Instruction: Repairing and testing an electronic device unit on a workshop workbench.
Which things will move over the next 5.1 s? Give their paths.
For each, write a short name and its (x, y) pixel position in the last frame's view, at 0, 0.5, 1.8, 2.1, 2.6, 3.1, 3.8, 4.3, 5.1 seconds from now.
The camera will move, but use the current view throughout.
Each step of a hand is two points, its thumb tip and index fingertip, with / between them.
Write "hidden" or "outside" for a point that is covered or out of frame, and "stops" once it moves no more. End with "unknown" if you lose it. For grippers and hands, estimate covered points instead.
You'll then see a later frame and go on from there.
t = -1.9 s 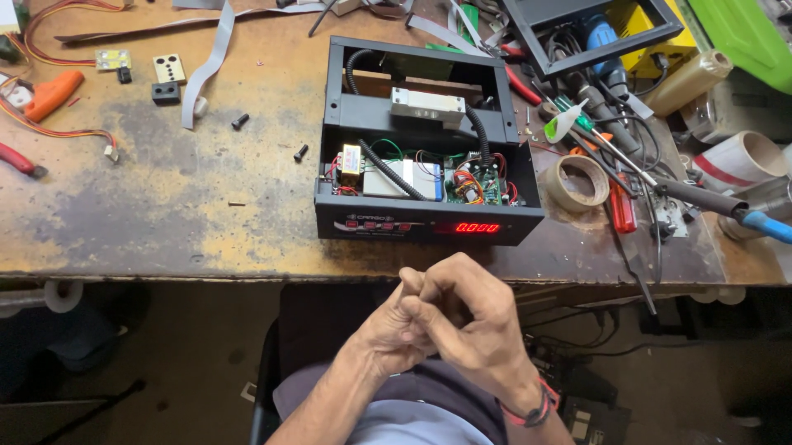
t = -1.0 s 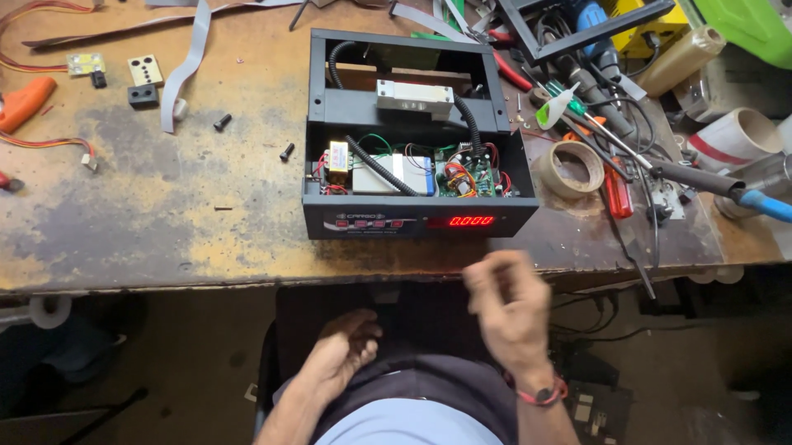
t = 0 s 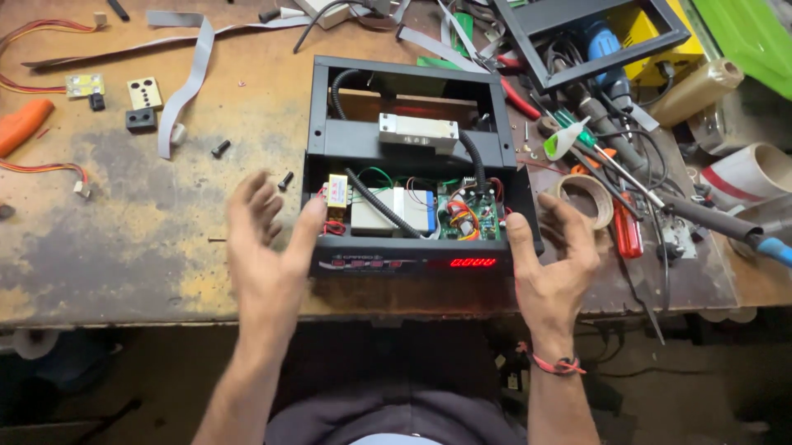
left hand: (316, 203)/(258, 169) (356, 179)/(299, 139) (366, 280)/(293, 211) (368, 278)/(293, 210) (359, 272)/(295, 207) (357, 271)/(300, 209) (353, 270)/(298, 210) (372, 272)/(296, 208) (377, 266)/(298, 209)
right hand: (516, 217)/(540, 197) (507, 169)/(513, 164) (544, 244)/(527, 239) (541, 247)/(529, 239) (546, 245)/(528, 237) (543, 238)/(521, 264) (535, 240)/(511, 245) (542, 244)/(523, 235) (536, 239)/(514, 240)

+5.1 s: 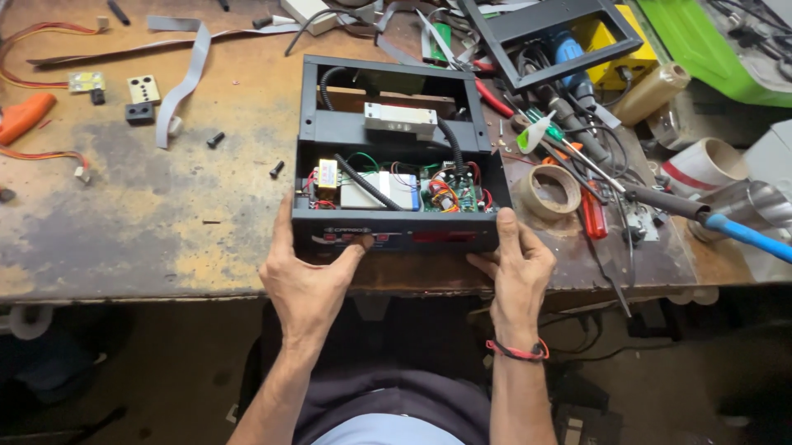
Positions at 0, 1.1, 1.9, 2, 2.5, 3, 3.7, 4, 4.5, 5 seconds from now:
left hand: (365, 237)/(293, 186) (378, 236)/(284, 187) (384, 237)/(286, 190) (384, 235)/(285, 189) (382, 233)/(285, 194) (384, 234)/(285, 196) (382, 234)/(290, 199) (380, 233)/(289, 199) (360, 241)/(286, 196) (330, 234)/(299, 195)
right hand: (508, 213)/(489, 218) (505, 213)/(483, 225) (506, 215)/(489, 217) (507, 215)/(494, 213) (503, 215)/(500, 210) (501, 214)/(503, 206) (502, 213)/(486, 218) (500, 213)/(484, 219) (507, 213)/(501, 213) (511, 217)/(500, 216)

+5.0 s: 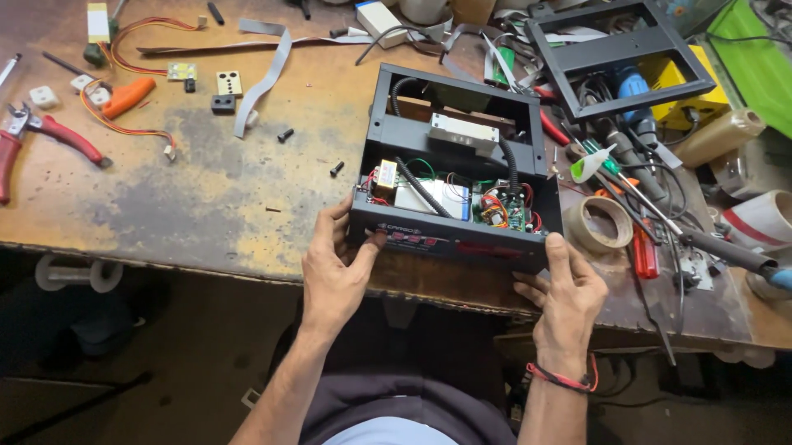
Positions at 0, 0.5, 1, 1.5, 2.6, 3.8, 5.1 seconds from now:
left hand: (378, 235)/(354, 195) (392, 238)/(353, 197) (395, 240)/(354, 198) (382, 237)/(351, 198) (392, 236)/(354, 204) (376, 235)/(352, 205) (374, 236)/(348, 191)

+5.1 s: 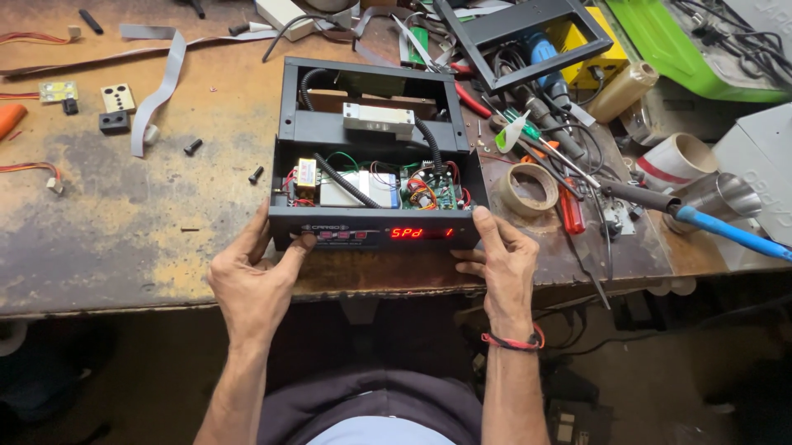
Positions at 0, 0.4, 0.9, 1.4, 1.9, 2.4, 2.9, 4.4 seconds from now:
black power cord with plug: hidden hidden hidden hidden hidden (568, 353) (578, 337) (568, 365)
left hand: (304, 238)/(268, 195) (304, 237)/(268, 194) (310, 252)/(266, 206) (296, 297)/(277, 290) (322, 363)/(315, 352) (325, 344)/(323, 331) (321, 347)/(319, 336) (525, 424)/(545, 366)
right hand: (482, 212)/(467, 219) (482, 212)/(468, 215) (483, 212)/(473, 212) (474, 265)/(471, 266) (407, 367)/(417, 364) (559, 344)/(559, 353) (573, 330)/(574, 337) (628, 337)/(610, 327)

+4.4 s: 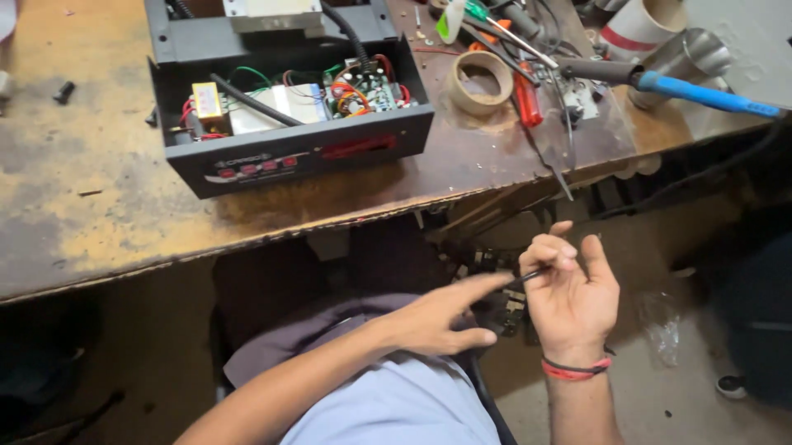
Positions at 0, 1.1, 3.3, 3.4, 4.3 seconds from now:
open black weighing scale unit: (285, 77) (285, 77) (285, 77) (285, 77) (282, 58)
black power cord with plug: (532, 274) (480, 335) (240, 301) (226, 272) (69, 164)
left hand: (491, 339)/(508, 280) (483, 309)/(510, 311) (285, 297)/(287, 296) (259, 282)/(257, 255) (86, 165)/(63, 130)
right hand: (591, 237)/(572, 230) (506, 351)/(492, 334) unknown

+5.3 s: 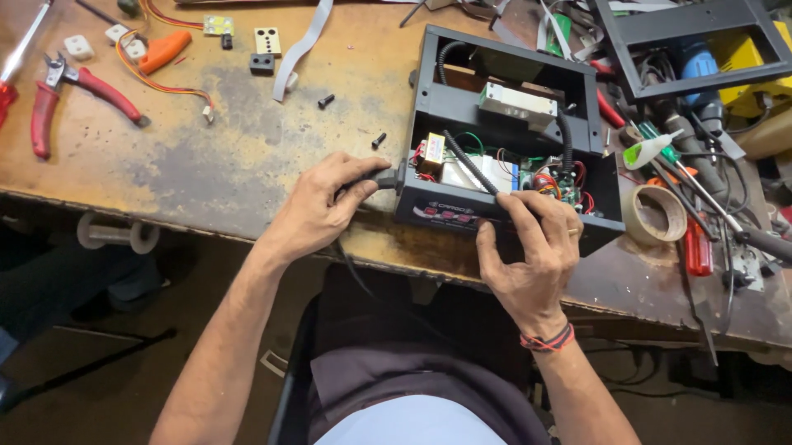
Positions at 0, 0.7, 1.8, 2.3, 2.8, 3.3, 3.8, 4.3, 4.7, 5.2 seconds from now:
black power cord with plug: (371, 183) (378, 182) (366, 191) (366, 195) (368, 200) (351, 206) (367, 187) (377, 184) (371, 176) (360, 165)
flat black metal cover panel: hidden (741, 224) (516, 22) (517, 24) outside (220, 76) (240, 95) stops
left hand: (375, 184)/(385, 161) (374, 186)/(394, 162) (374, 201)/(385, 174) (377, 208)/(384, 178) (380, 212)/(384, 180) (382, 212)/(377, 184) (377, 196)/(388, 169) (380, 196)/(395, 163) (380, 193)/(386, 166) (361, 179)/(372, 161)
right hand: (487, 224)/(504, 196) (486, 222)/(501, 194) (578, 74)/(599, 54) (532, 82)/(563, 45) (518, 81)/outside (261, 149)/(282, 68) (531, 159)/(537, 135) (593, 217)/(614, 194) (608, 201)/(595, 234) (612, 201)/(587, 213)

